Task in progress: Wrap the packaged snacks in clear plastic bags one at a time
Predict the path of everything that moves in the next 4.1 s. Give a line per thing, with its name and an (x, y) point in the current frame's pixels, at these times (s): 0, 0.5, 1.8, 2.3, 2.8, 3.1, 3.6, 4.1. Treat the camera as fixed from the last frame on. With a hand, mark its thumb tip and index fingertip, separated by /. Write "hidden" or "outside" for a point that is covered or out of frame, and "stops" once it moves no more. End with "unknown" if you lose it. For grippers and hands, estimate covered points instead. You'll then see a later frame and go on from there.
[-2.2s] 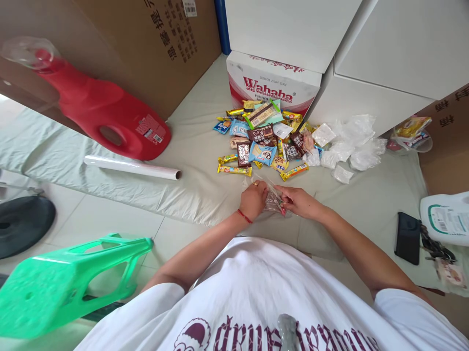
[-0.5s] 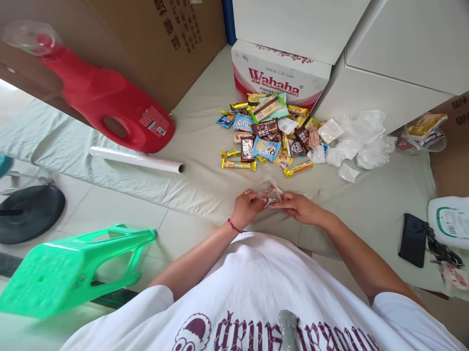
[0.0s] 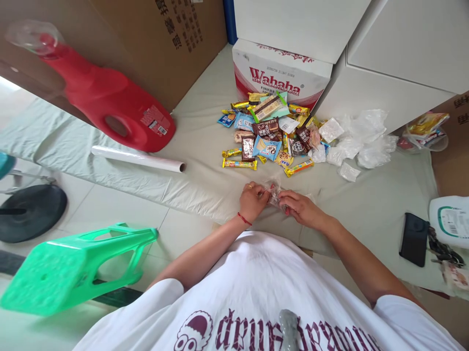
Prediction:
red-brown snack packet in clear plastic: (274, 195) (276, 199) (282, 201) (284, 203) (276, 196) (279, 198) (286, 201) (295, 206)
left hand: (266, 191)/(263, 197) (265, 190)/(265, 187) (278, 188)/(274, 184) (279, 188)/(274, 186) (260, 169)/(259, 173) (279, 186)/(269, 167) (277, 199)/(276, 202) (284, 196)/(279, 186)
right hand: (291, 208)/(279, 207) (288, 208)/(284, 213) (288, 188)/(292, 180) (289, 196)/(281, 192) (283, 210)/(270, 204) (284, 209)/(270, 204) (283, 217)/(275, 212) (307, 202)/(310, 194)

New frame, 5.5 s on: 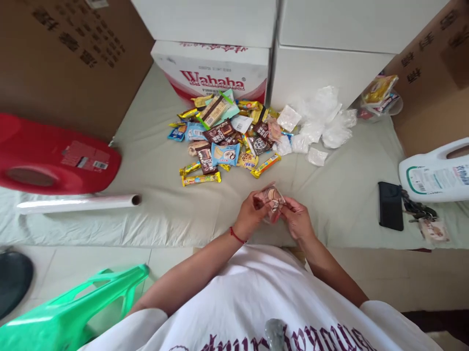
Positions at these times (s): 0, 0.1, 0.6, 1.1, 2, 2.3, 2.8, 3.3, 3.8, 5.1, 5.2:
red-brown snack packet in clear plastic: (273, 202) (276, 202) (420, 94) (389, 96) stops
clear plastic bag: (317, 156) (317, 156) (317, 156) (317, 156) (257, 185) (253, 187) (247, 192) (246, 194) (238, 199) (239, 192) (237, 192)
left hand: (274, 203)/(267, 196) (280, 202)/(271, 194) (227, 205)/(225, 203) (224, 213)/(226, 210) (251, 203)/(250, 196) (244, 195)/(244, 198) (247, 198)/(246, 202) (227, 198)/(225, 200) (222, 192)/(226, 200) (221, 196)/(211, 191) (217, 195)/(206, 191)
right hand: (280, 204)/(278, 197) (281, 205)/(279, 199) (404, 106)/(396, 116) (393, 103)/(386, 109) (261, 193)/(263, 190) (254, 191)/(258, 192) (251, 191)/(252, 197) (265, 190)/(269, 193) (254, 201)/(257, 205) (257, 185)/(263, 184) (258, 184)/(262, 186)

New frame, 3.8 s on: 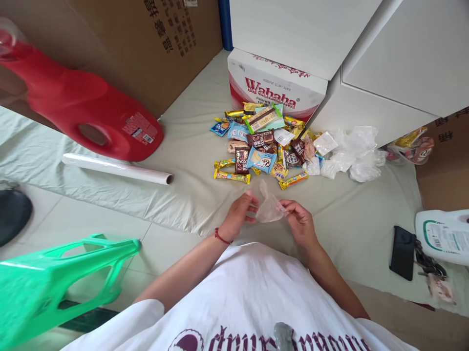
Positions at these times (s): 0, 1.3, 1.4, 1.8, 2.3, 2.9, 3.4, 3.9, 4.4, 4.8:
clear plastic bag: (269, 206) (268, 199) (268, 199) (265, 193) (274, 209) (273, 213) (275, 203) (272, 213) (273, 207) (269, 209)
left hand: (257, 195)/(255, 203) (251, 198)/(241, 191) (247, 196)/(238, 190) (287, 210)/(284, 204) (276, 199)/(273, 203) (274, 200)/(269, 204) (272, 208)/(269, 211) (267, 236)/(272, 235) (269, 214)/(267, 212) (268, 211)/(264, 214)
right hand: (284, 213)/(285, 217) (291, 198)/(292, 198) (292, 198)/(292, 200) (287, 203)/(285, 204) (285, 207)/(286, 205) (278, 210)/(280, 209) (287, 206)/(286, 206) (276, 209)/(277, 206) (280, 211)/(280, 206) (276, 217)/(274, 217)

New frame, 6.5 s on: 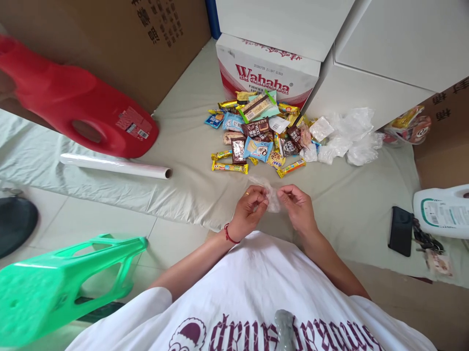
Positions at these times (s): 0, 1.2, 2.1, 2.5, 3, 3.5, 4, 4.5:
clear plastic bag: (269, 195) (265, 199) (272, 201) (278, 216) (271, 202) (268, 193) (274, 196) (270, 204)
left hand: (270, 201)/(264, 209) (264, 189)/(250, 187) (267, 186)/(262, 201) (264, 205)/(270, 194) (257, 187)/(258, 200) (255, 175)/(246, 172) (258, 179)/(257, 186) (244, 174)/(241, 184)
right hand: (279, 193)/(279, 195) (282, 204)/(280, 206) (282, 198)/(282, 195) (295, 192)/(294, 198) (289, 197)/(287, 201) (283, 191)/(284, 198) (287, 187)/(280, 189) (300, 196)/(297, 193)

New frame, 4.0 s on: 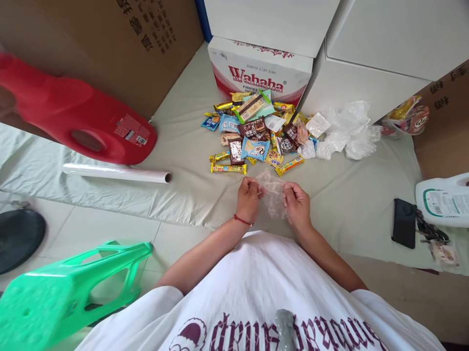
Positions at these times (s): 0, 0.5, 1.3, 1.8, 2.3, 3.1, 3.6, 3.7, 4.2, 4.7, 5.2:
clear plastic bag: (273, 194) (270, 201) (267, 205) (273, 200) (271, 195) (273, 202) (280, 204) (281, 204) (278, 204) (279, 203) (274, 199)
left hand: (257, 178)/(256, 185) (242, 174)/(240, 184) (255, 184)/(246, 173) (241, 170)/(238, 180) (224, 169)/(231, 179) (239, 183)/(235, 194) (270, 200)/(271, 177) (269, 192)/(261, 169) (251, 170)/(248, 177) (248, 167)/(245, 169) (252, 171)/(246, 166)
right hand: (285, 185)/(279, 188) (299, 193)/(296, 191) (280, 184)/(282, 189) (305, 179)/(304, 186) (299, 171)/(301, 178) (303, 177)/(304, 184) (299, 178)/(300, 185) (300, 179)/(300, 185) (309, 178)/(308, 175) (298, 230)/(287, 228) (275, 217)/(276, 196)

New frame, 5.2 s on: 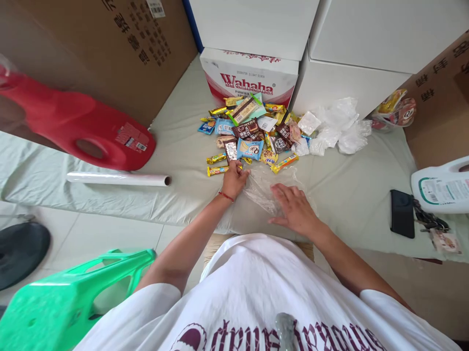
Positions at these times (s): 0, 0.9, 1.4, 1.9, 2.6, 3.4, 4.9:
clear plastic bag: (267, 193) (254, 196) (262, 197) (271, 192) (257, 186) stops
dark snack packet with white edges: (281, 143) (281, 143) (281, 143) (281, 143) (281, 143) (278, 180) (266, 189)
pink snack packet: (295, 132) (295, 132) (295, 132) (295, 132) (295, 132) (295, 132) (275, 173)
left hand: (247, 170)/(242, 165) (216, 179)/(211, 183) (244, 204)/(251, 202) (250, 183)/(249, 175) (252, 179)/(248, 166) (249, 179)/(249, 166) (247, 180)/(247, 166)
right hand: (271, 212)/(271, 192) (261, 228)/(263, 229) (271, 228)/(265, 228) (300, 229)/(294, 226) (291, 163)/(286, 162) (278, 161)/(271, 163) (282, 168)/(279, 165)

